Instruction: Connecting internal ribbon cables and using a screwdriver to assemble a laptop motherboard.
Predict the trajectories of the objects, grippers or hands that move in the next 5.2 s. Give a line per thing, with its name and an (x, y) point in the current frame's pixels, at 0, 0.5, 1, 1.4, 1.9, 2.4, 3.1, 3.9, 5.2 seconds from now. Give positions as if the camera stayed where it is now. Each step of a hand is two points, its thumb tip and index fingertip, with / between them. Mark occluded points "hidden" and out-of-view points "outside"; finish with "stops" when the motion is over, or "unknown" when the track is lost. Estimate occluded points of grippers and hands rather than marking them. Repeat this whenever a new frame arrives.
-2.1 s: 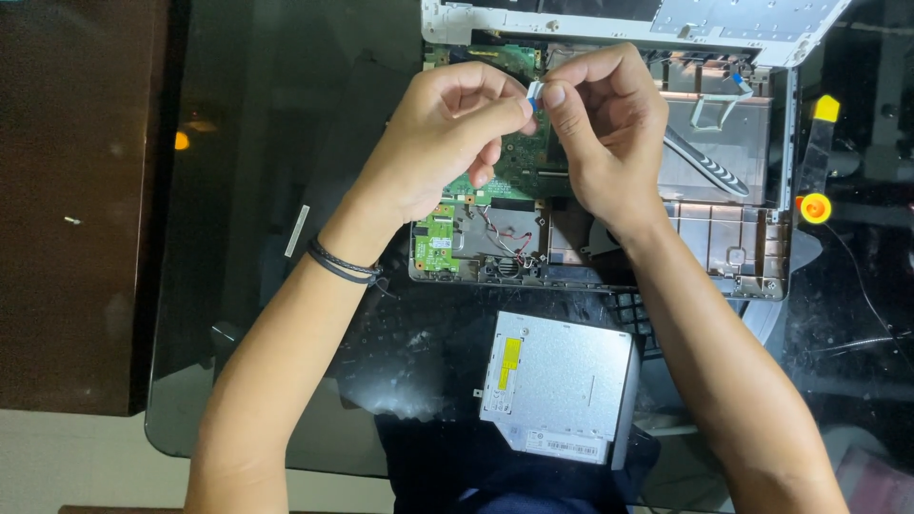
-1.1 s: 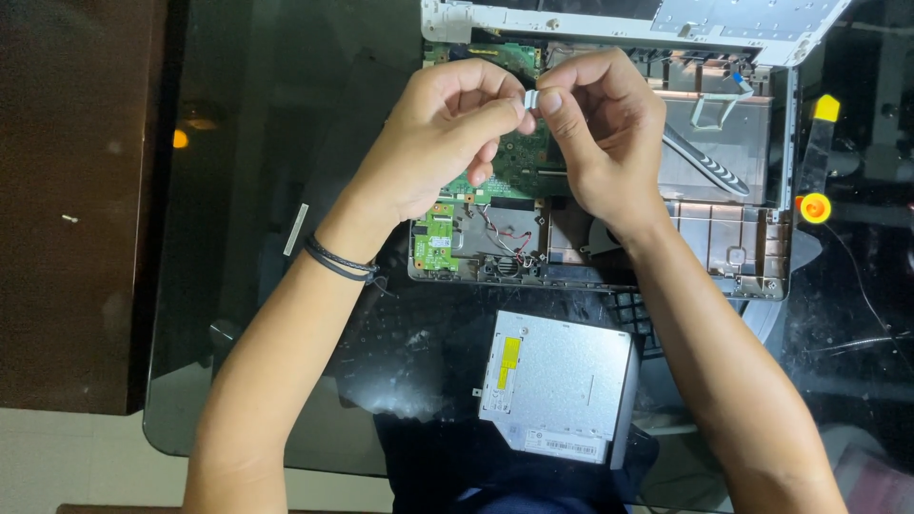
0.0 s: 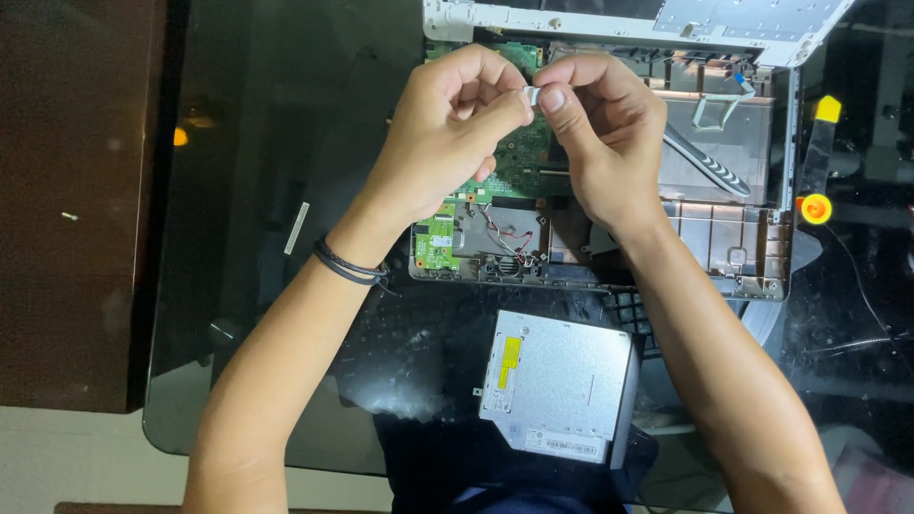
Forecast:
short white ribbon cable with blue tabs: (531, 96) (535, 92) (530, 104) (530, 106) (506, 123) (499, 152) (486, 161) (434, 218) (434, 214)
left hand: (533, 99)/(524, 110) (526, 98)/(520, 111) (519, 124)/(512, 127) (496, 129)/(495, 131) (430, 204)/(434, 219) (417, 194)/(434, 195) (421, 185)/(435, 185) (437, 208)/(426, 185) (425, 206)/(421, 194)
right hand: (545, 90)/(541, 82) (532, 99)/(536, 93) (528, 109)/(525, 111) (529, 111)/(526, 112) (496, 134)/(500, 135) (503, 143)/(511, 148) (488, 163)/(490, 152) (433, 212)/(426, 209) (438, 208)/(432, 209)

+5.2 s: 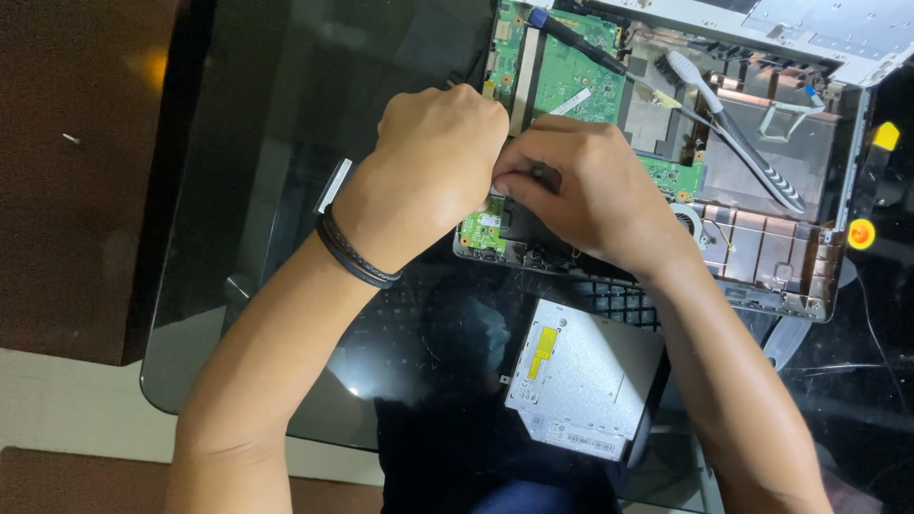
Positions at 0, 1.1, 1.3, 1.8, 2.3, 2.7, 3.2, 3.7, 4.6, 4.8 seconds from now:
left hand: (471, 181)/(470, 167) (477, 194)/(476, 156) (476, 194)/(480, 152) (463, 163)/(474, 163) (466, 178)/(472, 161) (462, 177)/(472, 157) (493, 190)/(464, 179) (493, 189)/(485, 180) (491, 189)/(475, 175) (488, 186)/(481, 182)
right hand: (499, 184)/(495, 184) (508, 185)/(499, 185) (511, 179)/(509, 174) (518, 162)/(526, 177) (506, 185)/(504, 186) (514, 171)/(534, 193) (529, 193)/(527, 192) (551, 183)/(547, 183) (539, 201)/(514, 182) (537, 201)/(512, 182)

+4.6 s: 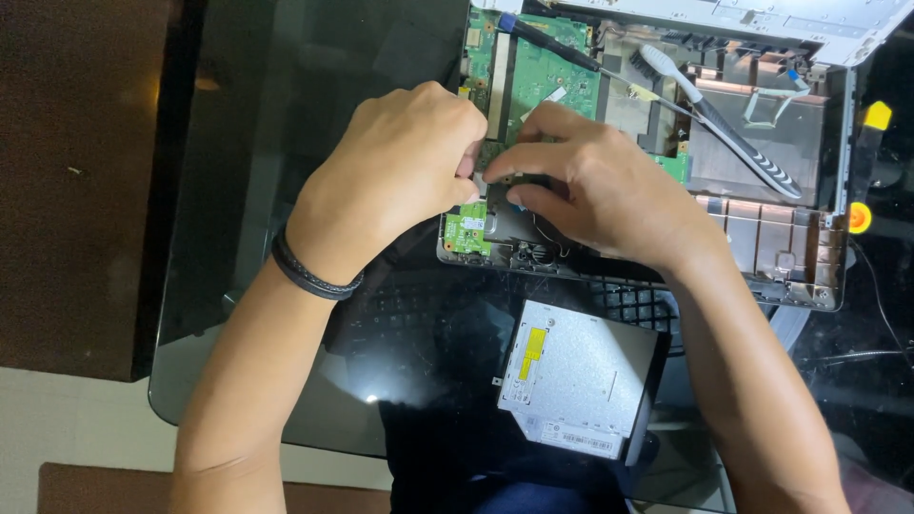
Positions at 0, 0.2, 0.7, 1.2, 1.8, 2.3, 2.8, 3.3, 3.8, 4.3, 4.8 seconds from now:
left hand: (471, 188)/(453, 175) (468, 185)/(459, 182) (463, 172)/(454, 199) (458, 172)/(467, 190) (450, 163)/(450, 198) (458, 177)/(471, 173) (465, 179)/(465, 179) (456, 167)/(447, 194) (449, 164)/(454, 195) (489, 174)/(491, 150) (484, 176)/(510, 116)
right hand: (515, 197)/(488, 180) (513, 197)/(487, 179) (572, 168)/(568, 158) (600, 154)/(591, 158) (632, 132)/(613, 129) (633, 165)/(625, 159) (555, 198)/(560, 205) (537, 201)/(526, 189) (551, 190)/(546, 193) (568, 166)/(564, 166) (595, 87)/(612, 55)

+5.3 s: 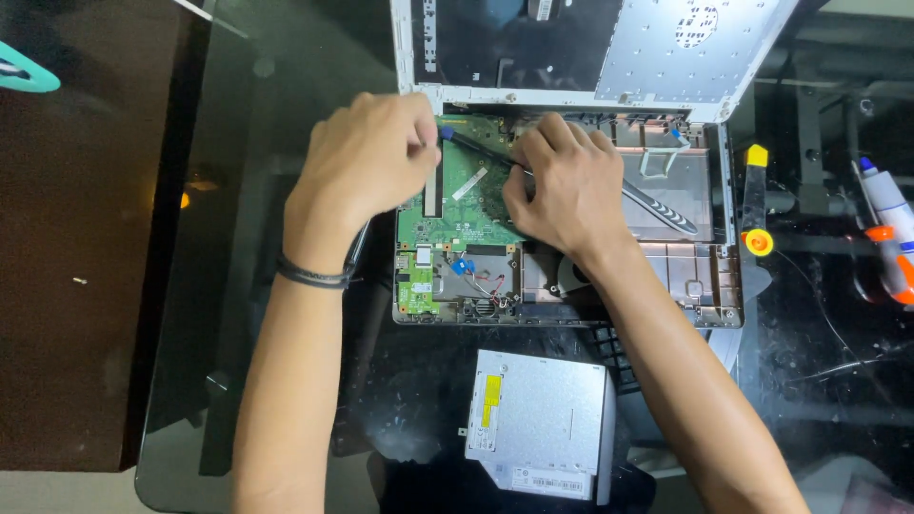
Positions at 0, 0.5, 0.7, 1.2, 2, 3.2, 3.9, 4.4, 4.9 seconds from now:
black screwdriver with blue cap: (511, 163) (505, 159) (507, 157) (510, 158) (525, 174) (546, 169) (618, 166) (624, 153) (627, 145)
left hand: (429, 144)/(427, 156) (403, 30)/(393, 17) (404, 18)/(392, 19) (404, 18)/(396, 20) (407, 25)/(393, 21) (480, 220)/(481, 137) (482, 223)/(476, 139) (485, 207)/(479, 153) (481, 209)/(472, 168)
right hand: (518, 168)/(529, 162) (504, 162)/(512, 152) (509, 160)/(510, 153) (518, 163)/(514, 152) (578, 136)/(555, 138) (526, 174)/(522, 159) (615, 173)/(609, 161) (629, 154)/(625, 138) (604, 185)/(630, 138)

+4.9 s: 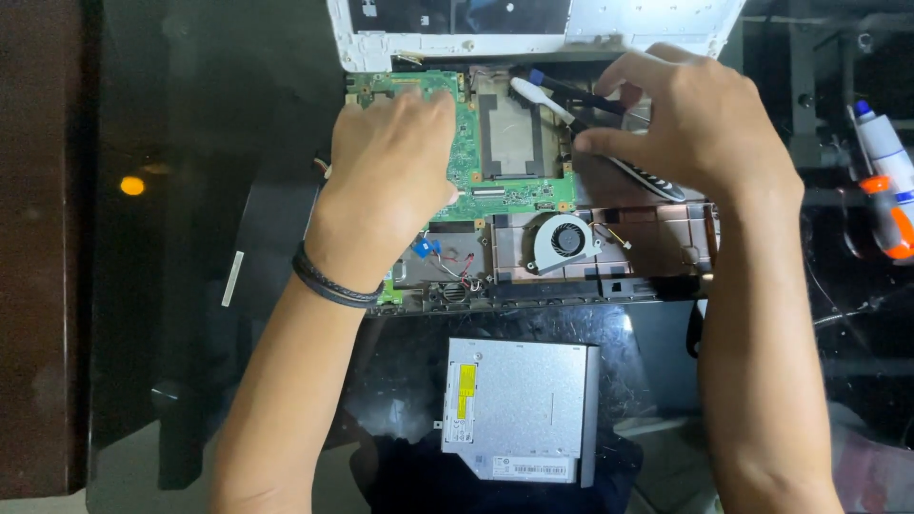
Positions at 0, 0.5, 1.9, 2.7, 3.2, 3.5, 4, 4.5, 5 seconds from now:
black screwdriver with blue cap: (611, 106) (611, 106) (611, 106) (611, 106) (611, 106) (611, 106) (611, 106) (619, 61) (597, 78)
white and black toothbrush: (574, 121) (600, 115) (599, 107) stops
long bent white ribbon cable: hidden hidden (660, 92) (615, 98) (615, 93) (625, 127) (624, 130) (616, 141) (616, 141)
left hand: (445, 180)/(431, 133) (431, 156)/(455, 191) (442, 181)/(432, 162) (450, 175)/(434, 165) (434, 123)/(430, 119) (405, 129)/(396, 122) (429, 174)/(422, 152) (438, 198)/(427, 161) (442, 200)/(420, 163)
right hand: (581, 146)/(608, 90) (613, 123)/(611, 91) (675, 106)/(688, 96) (596, 117)/(605, 114) (637, 122)/(639, 126) (629, 119)/(650, 136) (647, 114)/(649, 107) (667, 75)/(657, 78) (645, 84)/(639, 83)

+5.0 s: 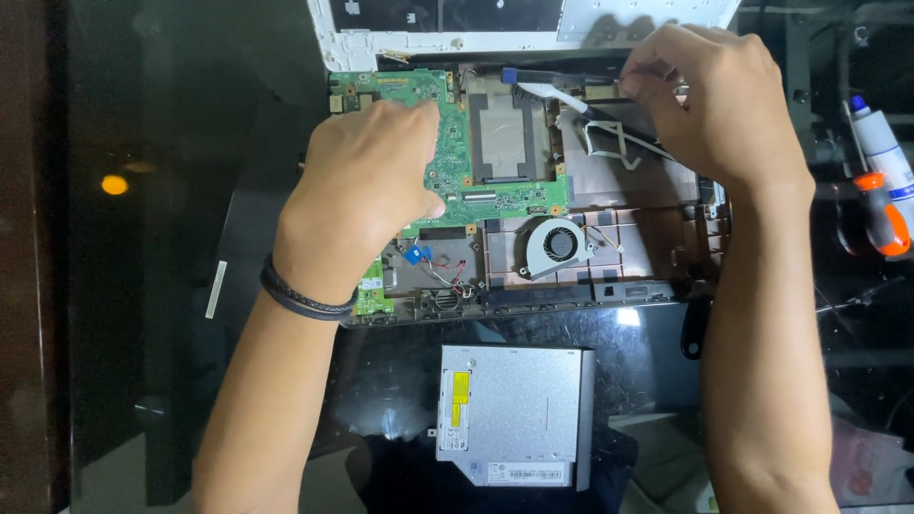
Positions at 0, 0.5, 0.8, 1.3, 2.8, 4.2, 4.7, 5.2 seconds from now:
black screwdriver with blue cap: (593, 80) (541, 92) (490, 103) (464, 102) (540, 43) (574, 42) (554, 58) (570, 58)
left hand: (433, 203)/(410, 166) (438, 200)/(419, 151) (432, 196)/(413, 159) (441, 89)/(452, 81) (467, 114)/(475, 96) (488, 97)/(481, 95) (478, 69)/(473, 92) (472, 65)/(463, 84)

